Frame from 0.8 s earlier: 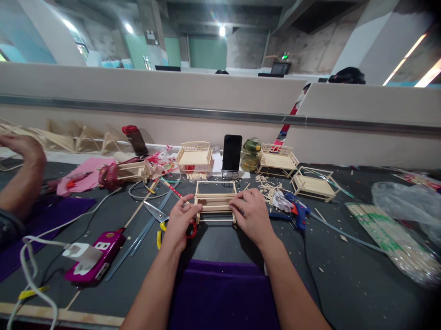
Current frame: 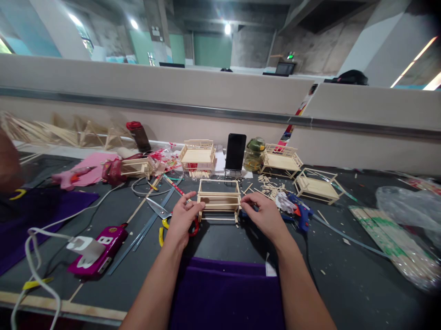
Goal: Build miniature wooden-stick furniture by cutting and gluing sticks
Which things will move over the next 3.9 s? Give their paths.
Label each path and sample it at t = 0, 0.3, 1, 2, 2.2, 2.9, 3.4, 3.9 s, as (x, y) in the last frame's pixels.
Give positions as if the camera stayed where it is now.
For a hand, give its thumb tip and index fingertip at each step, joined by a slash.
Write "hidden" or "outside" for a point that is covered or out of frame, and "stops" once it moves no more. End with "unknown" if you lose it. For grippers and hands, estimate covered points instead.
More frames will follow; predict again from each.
thin wooden stick: (220, 205) (220, 206) (219, 204) (219, 204) (219, 203) (227, 207) (226, 200) (232, 177)
dark blue cutting pliers: (252, 228) (252, 228) (252, 228) (252, 228) (252, 228) (252, 228) (252, 228) (269, 208)
unfinished wooden-stick furniture frame: (219, 202) (219, 202) (220, 201) (220, 202) (224, 189) stops
left hand: (206, 202)/(197, 194) (202, 198)/(197, 193) (203, 198)/(198, 193) (202, 197)/(198, 193) (198, 198)/(192, 189) (225, 211)/(228, 205) (214, 207)/(217, 206) (226, 183)/(228, 187)
right hand: (245, 203)/(241, 206) (245, 204)/(241, 206) (244, 204)/(241, 207) (244, 204)/(242, 207) (245, 203)/(242, 206) (231, 206)/(228, 209) (260, 238)/(263, 208) (272, 219)/(270, 205)

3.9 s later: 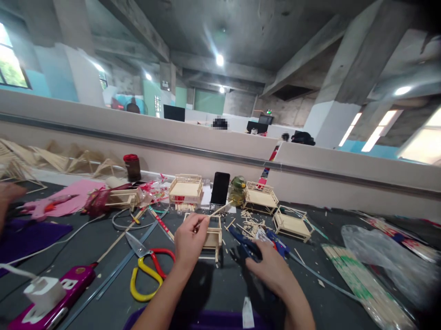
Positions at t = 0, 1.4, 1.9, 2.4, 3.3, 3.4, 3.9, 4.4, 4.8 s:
thin wooden stick: (214, 214) (227, 226) (229, 227) (227, 226) (225, 229) stops
dark blue cutting pliers: (247, 245) (225, 243) (225, 243) (224, 243) (245, 237) (242, 239) stops
left hand: (209, 219)/(211, 223) (216, 231)/(213, 238) (216, 232)/(212, 236) (217, 231)/(212, 235) (218, 233)/(222, 233) (217, 233)/(220, 234) stops
right hand: (250, 257)/(249, 242) (234, 261)/(220, 231) (232, 260)/(220, 231) (231, 258)/(221, 229) (239, 243)/(239, 247) (237, 244)/(237, 248) (236, 244)/(237, 250) (236, 244)/(237, 250) (236, 244)/(237, 244)

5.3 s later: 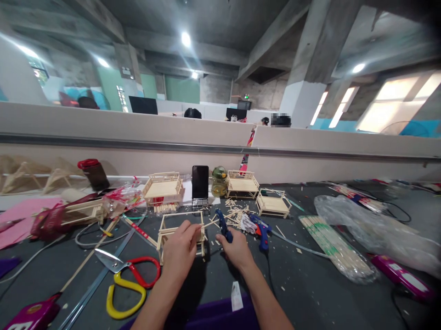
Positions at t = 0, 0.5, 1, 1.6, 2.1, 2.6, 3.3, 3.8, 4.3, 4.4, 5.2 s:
thin wooden stick: (206, 225) (207, 226) (206, 224) (206, 224) (206, 224) (199, 218) (193, 219) (197, 233) (183, 233) (178, 230) (179, 238)
dark blue cutting pliers: (225, 228) (226, 229) (225, 227) (224, 228) (225, 227) (235, 224) (222, 241) (217, 242) stops
left hand: (198, 230)/(202, 229) (198, 231)/(203, 228) (199, 230)/(202, 228) (197, 231)/(200, 229) (198, 230)/(202, 228) (191, 227)/(195, 225) (185, 224)/(189, 221) (185, 234)/(189, 235) (172, 229)/(177, 228) (161, 225)/(164, 224) (165, 239)/(160, 234)
right hand: (220, 235)/(222, 241) (220, 235)/(223, 241) (219, 235)/(222, 241) (217, 237)/(221, 244) (218, 233)/(223, 245) (227, 229)/(234, 224) (220, 241)/(230, 235) (218, 232)/(213, 224) (194, 233)/(191, 234) (196, 231)/(193, 232) (187, 240)/(185, 242)

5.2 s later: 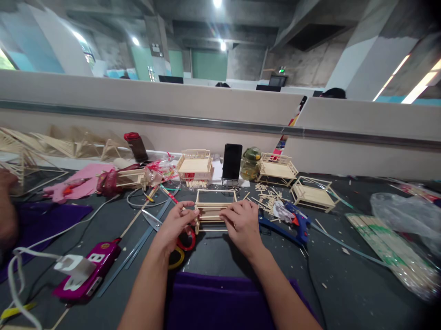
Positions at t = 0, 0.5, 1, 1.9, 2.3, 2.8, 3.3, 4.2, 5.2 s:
thin wooden stick: (214, 212) (216, 212) (220, 214) (218, 215) (219, 216) (219, 215) (219, 215) (218, 216) (229, 214)
left hand: (201, 210)/(195, 205) (207, 212)/(201, 203) (209, 216)/(201, 202) (206, 207)/(201, 201) (208, 211)/(201, 200) (208, 212)/(201, 200) (207, 211)/(201, 201) (206, 212)/(201, 201) (231, 218)/(233, 220)
right hand: (222, 215)/(220, 216) (224, 216)/(222, 218) (245, 204)/(242, 203) (237, 214)/(234, 216) (237, 215)/(234, 218) (237, 214)/(234, 216) (236, 216)/(235, 217) (237, 217)/(235, 217) (252, 242)/(267, 219)

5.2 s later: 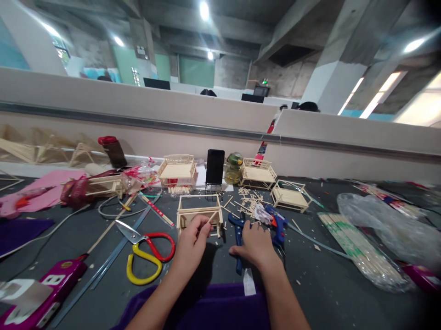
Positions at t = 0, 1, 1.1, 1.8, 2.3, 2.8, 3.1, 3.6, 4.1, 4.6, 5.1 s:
thin wooden stick: (209, 220) (202, 212) (202, 213) (203, 215) (224, 202) (229, 200) (229, 200) (223, 201) (218, 217) (200, 220) (199, 222)
dark blue cutting pliers: (239, 229) (217, 224) (217, 225) (216, 225) (234, 214) (238, 210) (237, 210) (232, 222) (220, 246) stops
left hand: (210, 224)/(213, 226) (203, 220)/(208, 224) (205, 222)/(209, 221) (201, 226)/(208, 219) (225, 207)/(227, 215) (230, 204)/(231, 209) (228, 202)/(229, 208) (221, 203)/(224, 198) (217, 220)/(217, 216) (174, 215)/(173, 212) (185, 220)/(180, 210)
right hand: (234, 248)/(248, 223) (230, 241)/(215, 214) (230, 242)/(215, 214) (229, 241)/(215, 217) (232, 223)/(230, 214) (233, 217)/(235, 219) (234, 215)/(235, 219) (238, 223)/(244, 216) (226, 219)/(220, 216) (217, 220)/(213, 219) (217, 222)/(214, 222)

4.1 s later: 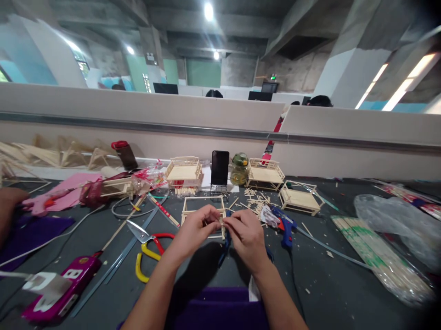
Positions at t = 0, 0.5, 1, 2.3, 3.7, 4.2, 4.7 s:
thin wooden stick: (221, 220) (204, 223) stops
left hand: (220, 223)/(220, 219) (179, 217)/(178, 213) (188, 223)/(185, 212) stops
right hand: (229, 223)/(223, 219) (221, 222)/(217, 222) (221, 224)/(217, 224) (223, 224)/(220, 225) (224, 224)/(219, 225) (224, 224)/(219, 223) (219, 223)/(216, 225)

